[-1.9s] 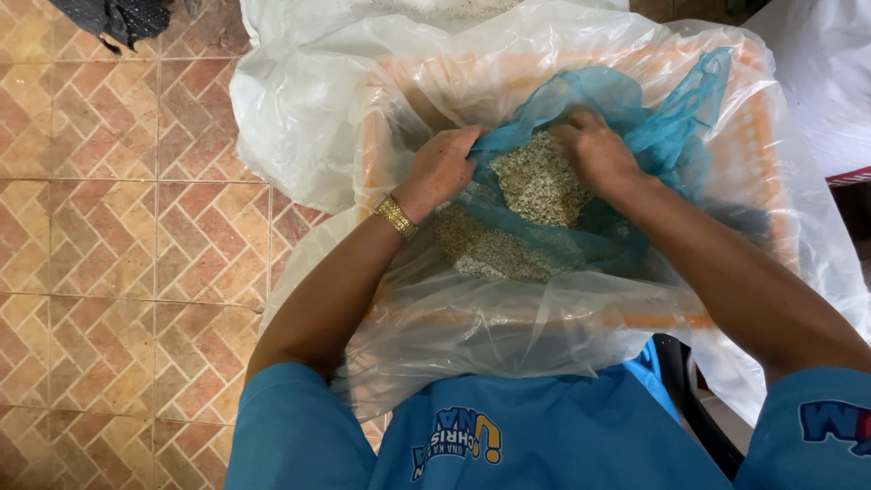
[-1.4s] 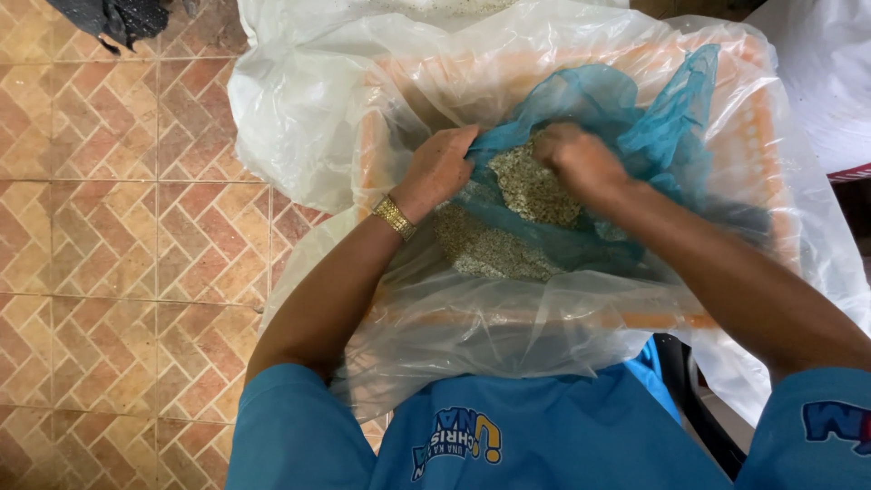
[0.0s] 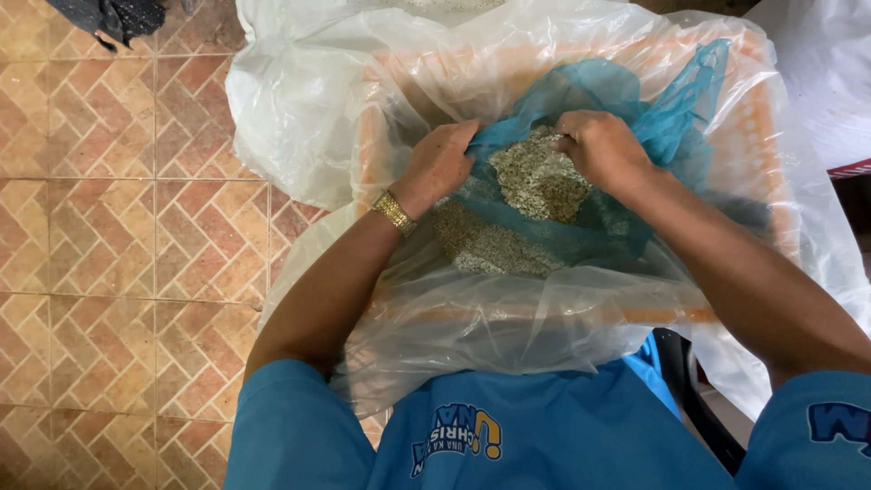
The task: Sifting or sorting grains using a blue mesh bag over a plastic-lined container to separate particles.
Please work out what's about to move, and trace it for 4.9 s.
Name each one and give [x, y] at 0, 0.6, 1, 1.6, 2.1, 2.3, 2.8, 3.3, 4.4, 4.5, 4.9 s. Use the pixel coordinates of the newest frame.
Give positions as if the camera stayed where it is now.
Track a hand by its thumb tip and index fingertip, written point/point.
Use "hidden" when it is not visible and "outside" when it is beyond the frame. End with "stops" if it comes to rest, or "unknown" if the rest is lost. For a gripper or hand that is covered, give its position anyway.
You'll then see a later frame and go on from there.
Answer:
blue mesh bag with grains: [585, 162] [583, 160] [584, 159] [584, 158] [583, 158] [585, 158] [587, 159] [570, 161] [562, 152] [572, 153] [583, 162]
left hand: [477, 149]/[478, 118] [477, 150]/[480, 122] [475, 150]/[478, 120] [477, 151]/[478, 120] [476, 151]/[478, 120] [475, 154]/[477, 122] [499, 193]/[520, 123] [694, 483]/outside [567, 118]/[572, 105] [560, 109]/[563, 97] [482, 157]/[474, 142]
right hand: [557, 137]/[561, 133] [583, 165]/[577, 155] [565, 132]/[571, 134] [564, 133]/[570, 129] [565, 138]/[574, 138] [565, 136]/[578, 131] [577, 175]/[583, 150] [581, 168]/[582, 170] [582, 151]/[580, 145] [576, 159]/[579, 148] [573, 142]/[573, 152]

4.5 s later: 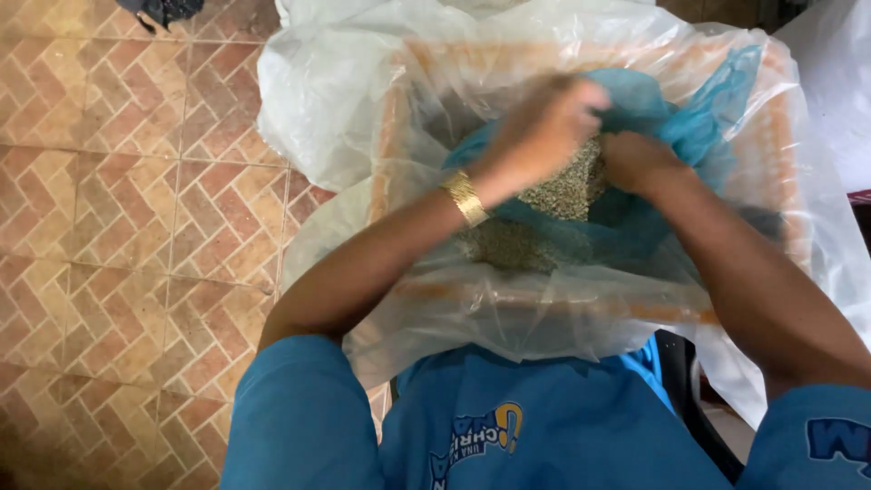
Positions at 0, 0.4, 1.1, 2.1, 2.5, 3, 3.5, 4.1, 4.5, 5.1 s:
left hand: [598, 112]/[603, 100] [514, 154]/[506, 139] [521, 122]/[518, 104] [519, 116]/[518, 111] [520, 125]/[526, 102] [520, 123]/[525, 112] [519, 125]/[526, 100] [518, 126]/[523, 113] [516, 125]/[526, 105] [517, 126]/[526, 113]
right hand: [605, 167]/[609, 157] [605, 148]/[604, 159] [575, 181]/[575, 168] [567, 182]/[572, 154] [588, 147]/[606, 163] [576, 189]/[592, 156] [596, 157]/[603, 163] [587, 169]/[589, 132] [570, 185]/[560, 179] [590, 200]/[601, 166]

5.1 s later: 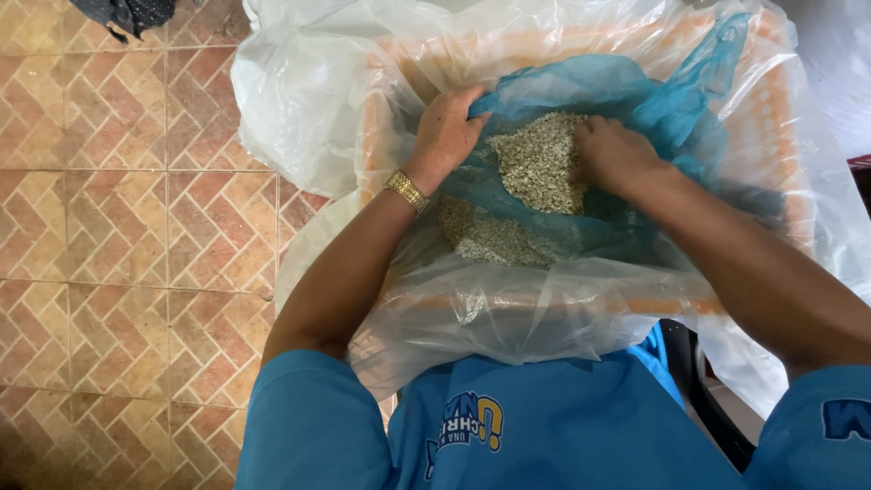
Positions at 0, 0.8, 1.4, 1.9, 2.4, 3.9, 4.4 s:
blue mesh bag with grains: [585, 148] [587, 146] [590, 144] [586, 145] [583, 144] [587, 149] [602, 117]
left hand: [490, 114]/[497, 99] [489, 114]/[496, 92] [490, 114]/[496, 95] [491, 113]/[497, 98] [490, 114]/[496, 98] [455, 166]/[454, 168] [482, 133]/[486, 94]
right hand: [574, 181]/[582, 145] [589, 132]/[582, 138] [612, 134]/[599, 122] [588, 133]/[574, 135] [573, 185]/[570, 169] [673, 172]/[656, 88] [724, 122]/[725, 113]

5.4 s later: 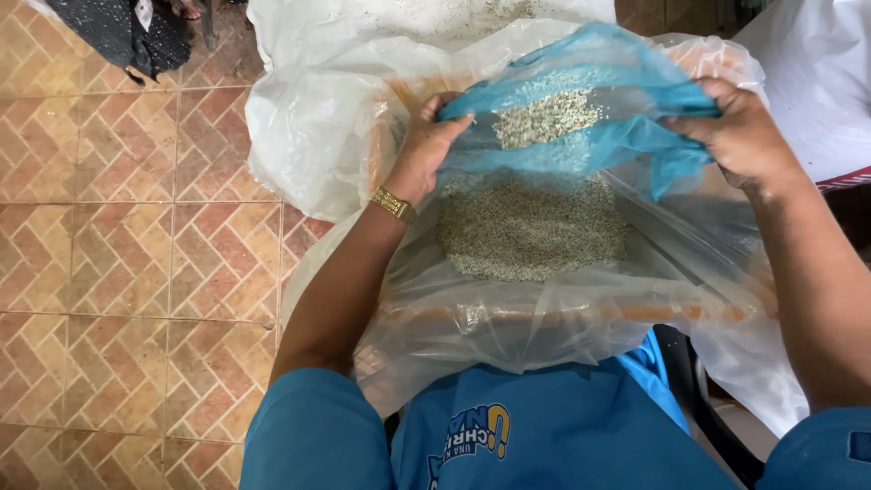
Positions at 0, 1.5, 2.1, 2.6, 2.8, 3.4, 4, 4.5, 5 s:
blue mesh bag with grains: [578, 109] [587, 131] [584, 135] [581, 132] [579, 133] [573, 138] [572, 133] [577, 132] [592, 125]
right hand: [665, 123]/[666, 103] [676, 138]/[666, 121] [673, 144]/[663, 130] [678, 141]/[661, 120] [671, 146]/[656, 131] [670, 152]/[656, 138] [668, 144]/[659, 131] [678, 142]/[666, 129] [694, 133]/[683, 104]

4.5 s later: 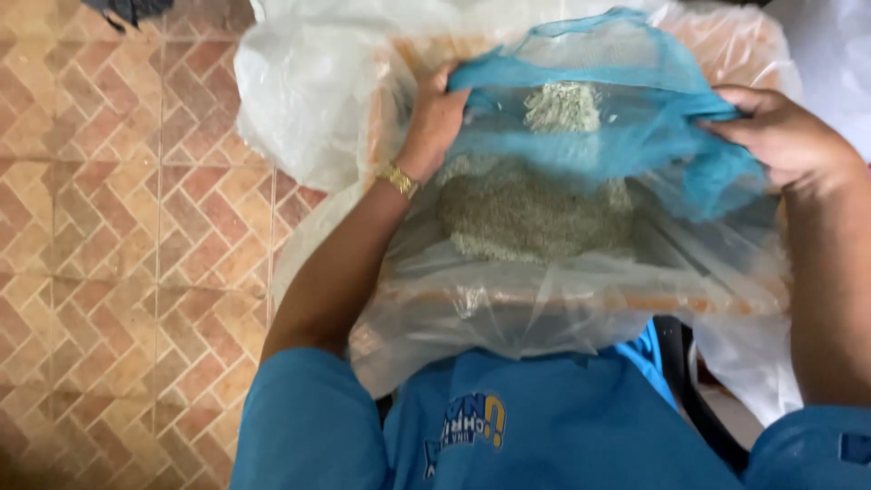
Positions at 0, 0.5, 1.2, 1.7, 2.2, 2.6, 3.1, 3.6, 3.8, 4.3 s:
blue mesh bag with grains: [593, 109] [611, 102] [600, 108] [585, 116] [572, 125] [571, 128] [573, 124] [612, 102] [622, 110] [603, 121]
left hand: [471, 82]/[480, 63] [470, 83]/[478, 68] [469, 83]/[476, 70] [472, 79]/[479, 65] [479, 83]/[485, 91] [496, 92]/[507, 82] [481, 74]/[504, 75] [486, 100]/[477, 86] [491, 102]/[494, 95] [503, 100]/[501, 102]
right hand: [698, 125]/[687, 110] [718, 116]/[709, 83] [700, 120]/[689, 93] [689, 132]/[677, 110] [659, 157]/[646, 151] [659, 158]/[646, 153] [661, 155]/[654, 150] [724, 102]/[717, 63] [739, 104]/[736, 64] [695, 128]/[676, 104]

